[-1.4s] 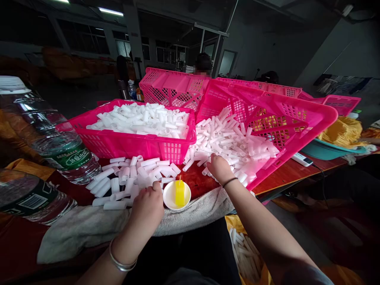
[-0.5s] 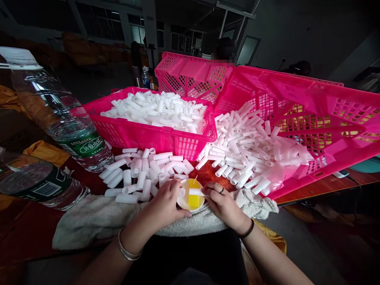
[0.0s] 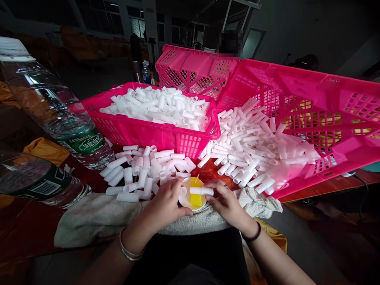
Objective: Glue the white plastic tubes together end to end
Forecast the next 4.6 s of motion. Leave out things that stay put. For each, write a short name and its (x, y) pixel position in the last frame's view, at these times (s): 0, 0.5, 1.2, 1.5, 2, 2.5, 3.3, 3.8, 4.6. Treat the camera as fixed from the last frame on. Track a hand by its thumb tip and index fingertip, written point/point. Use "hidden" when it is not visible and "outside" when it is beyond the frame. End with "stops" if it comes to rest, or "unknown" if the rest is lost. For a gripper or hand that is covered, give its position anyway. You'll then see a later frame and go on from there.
white plastic tube sleeve: (183, 191) (182, 191) (183, 190) (189, 193) (219, 235) hidden hidden hidden hidden
white plastic tube: (201, 191) (202, 192) (204, 192) (213, 194) (230, 233) hidden hidden hidden hidden
white plastic tube sleeve: hidden hidden hidden hidden hidden (162, 182) (171, 198) (182, 190) (181, 188)
left hand: (190, 213)/(187, 185) (190, 212)/(188, 183) (191, 212)/(188, 183) (185, 196)/(191, 190) (221, 242)/(219, 245) (156, 184)/(165, 177) (167, 202)/(176, 195) (190, 215)/(188, 184) (190, 215)/(187, 184)
right hand: (207, 195)/(203, 188) (208, 195)/(205, 193) (209, 197)/(205, 190) (218, 201)/(217, 192) (236, 223)/(228, 230) (257, 211)/(259, 209) (210, 198)/(203, 185) (209, 199)/(203, 194) (209, 200)/(203, 199)

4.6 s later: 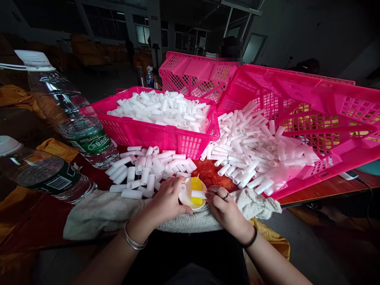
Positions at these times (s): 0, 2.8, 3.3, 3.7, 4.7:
white plastic tube sleeve: hidden hidden (161, 198) (181, 189) (181, 189)
white plastic tube: hidden hidden (228, 182) (201, 185) (203, 192)
left hand: (190, 214)/(188, 183) (161, 196)/(168, 195) (160, 201)/(164, 190) (190, 213)/(186, 189) (190, 212)/(187, 183)
right hand: (209, 199)/(203, 198) (222, 172)/(211, 168) (232, 181)/(231, 182) (206, 188)/(198, 183) (208, 196)/(203, 190)

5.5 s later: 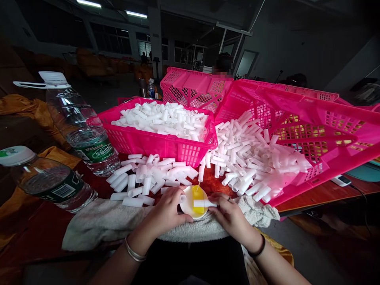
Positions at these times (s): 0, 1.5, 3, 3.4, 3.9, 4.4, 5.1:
white plastic tube sleeve: hidden (173, 191) (183, 195) (183, 195) (181, 197) (212, 235) hidden
white plastic tube: hidden (201, 175) (205, 206) (206, 207) (212, 201) (222, 232) hidden
left hand: (191, 220)/(188, 195) (173, 194)/(176, 192) (194, 220)/(189, 190) (192, 219)/(188, 190) (183, 201)/(186, 194) (211, 243)/(210, 243) (169, 223)/(175, 207)
right hand: (211, 208)/(207, 204) (202, 173)/(197, 172) (211, 210)/(207, 207) (213, 211)/(208, 208) (217, 209)/(217, 203) (222, 220)/(223, 236) unknown

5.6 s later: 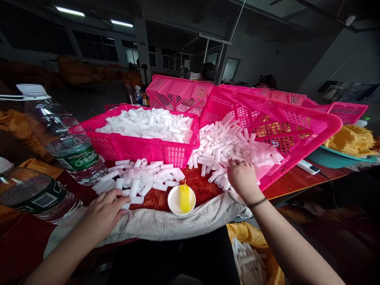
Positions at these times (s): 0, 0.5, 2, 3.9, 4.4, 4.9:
white plastic tube sleeve: (123, 205) (149, 223) (172, 200) hidden hidden hidden
white plastic tube: hidden (191, 196) (192, 206) hidden hidden hidden
white plastic tube sleeve: hidden hidden hidden (150, 205) (164, 203) (171, 197)
left hand: (125, 205)/(129, 202) (145, 226)/(157, 213) (182, 218)/(177, 190) (152, 207)/(155, 199) (172, 216)/(169, 198) (180, 218)/(176, 189)
right hand: (230, 169)/(228, 166) (198, 198)/(191, 194) (198, 211)/(194, 207) (208, 162)/(209, 157) (198, 195)/(196, 191) (195, 196)/(191, 194)

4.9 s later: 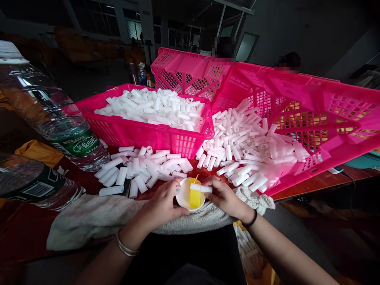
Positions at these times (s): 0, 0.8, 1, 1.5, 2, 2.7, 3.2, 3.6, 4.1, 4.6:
white plastic tube sleeve: (178, 189) (178, 188) (178, 189) (179, 189) (178, 188) (191, 202) (188, 211) (197, 228) (205, 232) hidden
white plastic tube: (201, 188) (202, 196) (201, 198) (202, 199) (201, 200) (210, 202) (210, 212) (215, 228) (217, 227) hidden
left hand: (187, 212)/(184, 181) (188, 211)/(185, 182) (188, 211)/(185, 181) (187, 212)/(184, 182) (187, 211)/(185, 182) (186, 203)/(192, 194) (191, 217)/(191, 202) (194, 225)/(195, 215) (210, 235)/(208, 244) (171, 186)/(176, 180)
right hand: (204, 190)/(200, 188) (207, 200)/(202, 195) (207, 204)/(202, 200) (208, 205)/(204, 196) (209, 209)/(203, 201) (211, 207)/(211, 200) (219, 217)/(218, 211) (215, 232)/(213, 226) (212, 214)/(222, 234) unknown

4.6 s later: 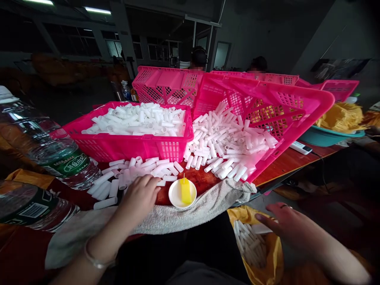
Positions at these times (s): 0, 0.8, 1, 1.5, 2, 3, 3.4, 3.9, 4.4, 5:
white plastic tube sleeve: hidden (156, 212) (166, 205) (174, 193) (172, 192) (172, 193) (172, 193) (173, 192) (175, 199) (196, 220)
white plastic tube: hidden (191, 189) (189, 184) (190, 189) (192, 195) (190, 197) (191, 197) (192, 197) (196, 195) (209, 216)
left hand: (161, 189)/(166, 183) (144, 220)/(160, 210) (161, 209)/(168, 201) (184, 210)/(177, 183) (182, 210)/(177, 183) (183, 209)/(177, 184) (183, 208)/(177, 183) (179, 205)/(177, 187) (168, 203)/(177, 194) (200, 229)/(200, 228)

